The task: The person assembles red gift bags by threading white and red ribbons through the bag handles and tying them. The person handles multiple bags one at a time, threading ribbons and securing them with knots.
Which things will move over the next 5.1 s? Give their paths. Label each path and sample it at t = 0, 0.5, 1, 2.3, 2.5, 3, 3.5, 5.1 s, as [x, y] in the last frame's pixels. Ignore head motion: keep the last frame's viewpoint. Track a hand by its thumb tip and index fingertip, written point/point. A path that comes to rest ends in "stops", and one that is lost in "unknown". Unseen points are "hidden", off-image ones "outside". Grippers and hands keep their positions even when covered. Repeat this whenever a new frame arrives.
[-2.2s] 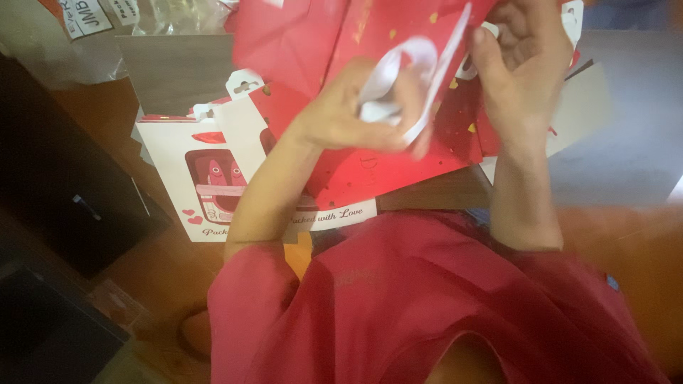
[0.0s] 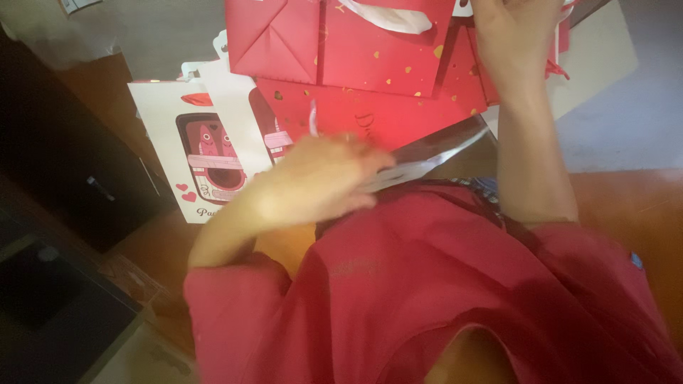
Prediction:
red gift bags with gold hearts: hidden [340, 26] [326, 13] [333, 17] [334, 16] [340, 10] [340, 11] [349, 12]
white ribbon: hidden hidden [395, 45] [394, 38] [398, 36] outside outside outside

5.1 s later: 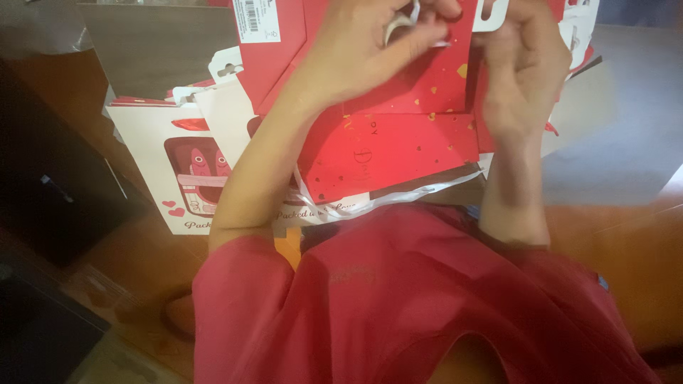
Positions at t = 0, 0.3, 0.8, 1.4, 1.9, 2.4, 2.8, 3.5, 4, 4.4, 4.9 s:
red gift bags with gold hearts: [357, 53] [357, 46] [359, 14] [336, 61] [323, 66] [344, 74] [353, 66] [331, 75] [322, 81] [333, 81] [334, 81]
white ribbon: [406, 23] [411, 69] [448, 118] [353, 163] [424, 59] [409, 91] [397, 65] [432, 58] [452, 82] [473, 45] [320, 109]
red ribbon: hidden hidden hidden hidden hidden hidden hidden hidden hidden [511, 44] [520, 68]
left hand: [432, 31]/[436, 15] [418, 7]/[456, 4] [497, 85]/[509, 80] [518, 26]/[520, 11] outside/[448, 27] [457, 81]/[456, 67] [405, 64]/[426, 49] [450, 16]/[458, 39] [474, 65]/[496, 48] [463, 43]/[461, 34] [425, 58]/[472, 3]
right hand: [492, 27]/[486, 17] [459, 49]/[474, 30] [442, 62]/[450, 48] [470, 93]/[475, 76] [506, 96]/[514, 69] [501, 106]/[529, 61] [501, 107]/[544, 64] [442, 93]/[441, 53] [482, 71]/[479, 59] [540, 47]/[532, 44] [559, 57]/[552, 51]

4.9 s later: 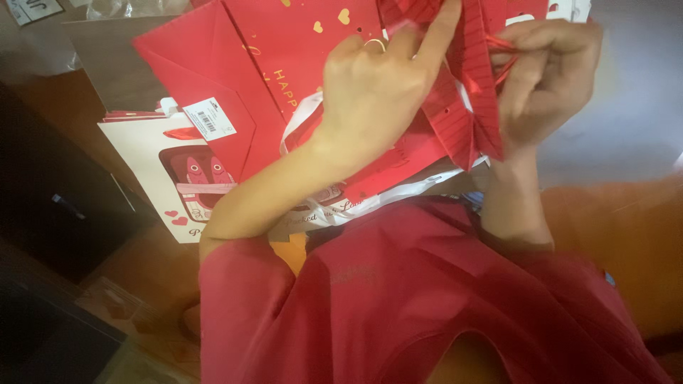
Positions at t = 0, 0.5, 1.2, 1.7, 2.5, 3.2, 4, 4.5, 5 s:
red gift bags with gold hearts: [315, 85] [317, 94] [323, 92] [310, 88] [310, 92] [308, 95] [309, 98] [308, 100] [303, 96]
white ribbon: [302, 115] [299, 130] [421, 55] [400, 56] [407, 49] [433, 55] [423, 56] [418, 56] hidden
red ribbon: [504, 55] [552, 52] [517, 64] [573, 69] hidden hidden hidden hidden [476, 58]
left hand: [403, 54]/outside [437, 41]/outside [430, 62]/outside [407, 64]/outside [418, 60]/[414, 45] [450, 68]/[438, 38] [395, 53]/[405, 47] [399, 58]/[413, 55] [414, 48]/[412, 23]
right hand: [543, 40]/[535, 35] [578, 44]/[577, 46] [490, 58]/[496, 46] [643, 24]/outside [449, 41]/[463, 28] [444, 44]/[463, 29] [466, 38]/[466, 35] [498, 46]/[498, 29] [481, 91]/[471, 84]

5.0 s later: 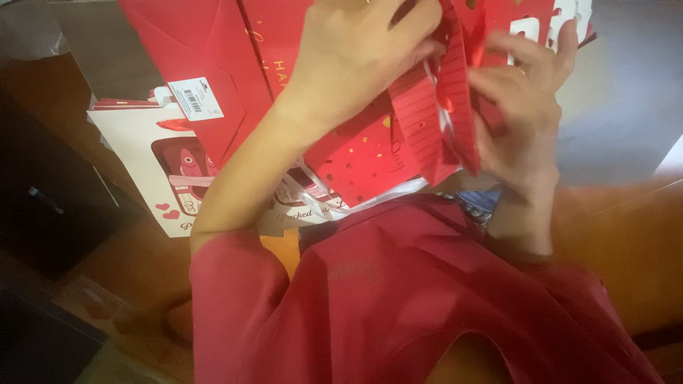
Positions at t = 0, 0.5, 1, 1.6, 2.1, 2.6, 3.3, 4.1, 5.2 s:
red gift bags with gold hearts: [304, 85] [312, 87] [315, 85] [281, 83] [291, 79] [374, 94] [378, 134] [360, 168] [403, 132]
white ribbon: hidden hidden hidden [303, 181] [288, 140] [306, 153] [331, 172] [285, 104] [299, 129]
red ribbon: [478, 53] [515, 53] [525, 87] [552, 116] [506, 96] [538, 102] [591, 112] hidden hidden
left hand: [421, 39]/[421, 13] [424, 40]/[416, 18] [425, 42]/[415, 27] [417, 19]/[392, 8] [351, 24]/outside unknown
right hand: [481, 87]/[473, 79] [575, 49]/[577, 44] [539, 61]/[535, 51] [525, 113]/[529, 45] [525, 97]/[539, 68] [519, 90]/[514, 74] [627, 113]/[598, 89] [466, 157]/[460, 122] [468, 106]/[464, 103]

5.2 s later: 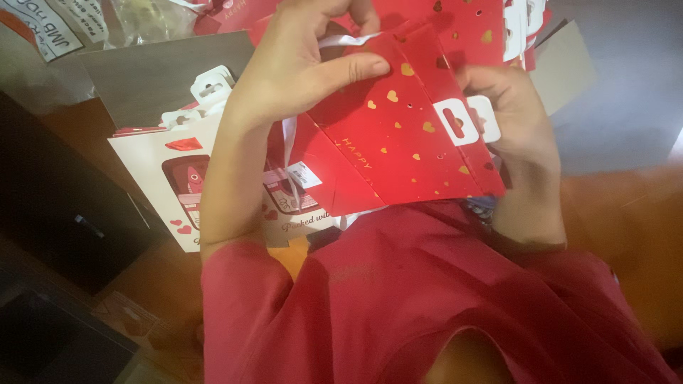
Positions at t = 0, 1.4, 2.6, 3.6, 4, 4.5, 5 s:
red gift bags with gold hearts: [390, 133] [376, 156] [366, 157] [365, 164] stops
white ribbon: [290, 133] [275, 147] hidden hidden hidden hidden hidden
red ribbon: hidden [519, 61] [462, 55] [424, 63] [415, 59] [414, 67] [403, 45]
left hand: [388, 70]/[369, 32] [327, 121]/[359, 130] [427, 96]/[396, 86] [378, 72]/[382, 54] [374, 84]/[370, 85] [383, 69]/[379, 71] [396, 73]/[393, 73]
right hand: [452, 106]/[449, 103] [590, 22]/[591, 45] [476, 38]/[485, 31] [423, 77]/[425, 65] [420, 73]/[420, 72] [420, 74]/[422, 66] [425, 77]/[423, 59]

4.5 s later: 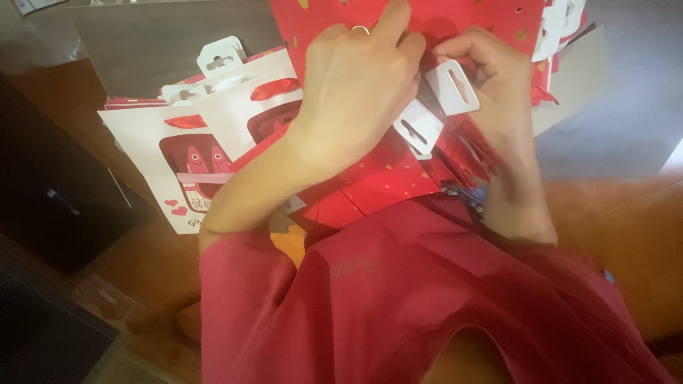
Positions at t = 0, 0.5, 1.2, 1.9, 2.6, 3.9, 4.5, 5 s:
red ribbon: [429, 59] [421, 34] hidden hidden hidden [486, 93] [479, 93] [473, 93]
left hand: [398, 59]/[394, 61] [412, 64]/[410, 64] [398, 55]/[411, 40] [408, 72]/[422, 60] [421, 63]/[421, 28] [438, 117]/[423, 87] [427, 101]/[419, 97] [424, 114]/[411, 109]
right hand: [433, 66]/[436, 57] [439, 70]/[439, 50] [436, 73]/[440, 51] [434, 55]/[439, 48] [483, 92]/[468, 76] [464, 92]/[463, 95] [472, 82]/[453, 85] [458, 102]/[453, 95]

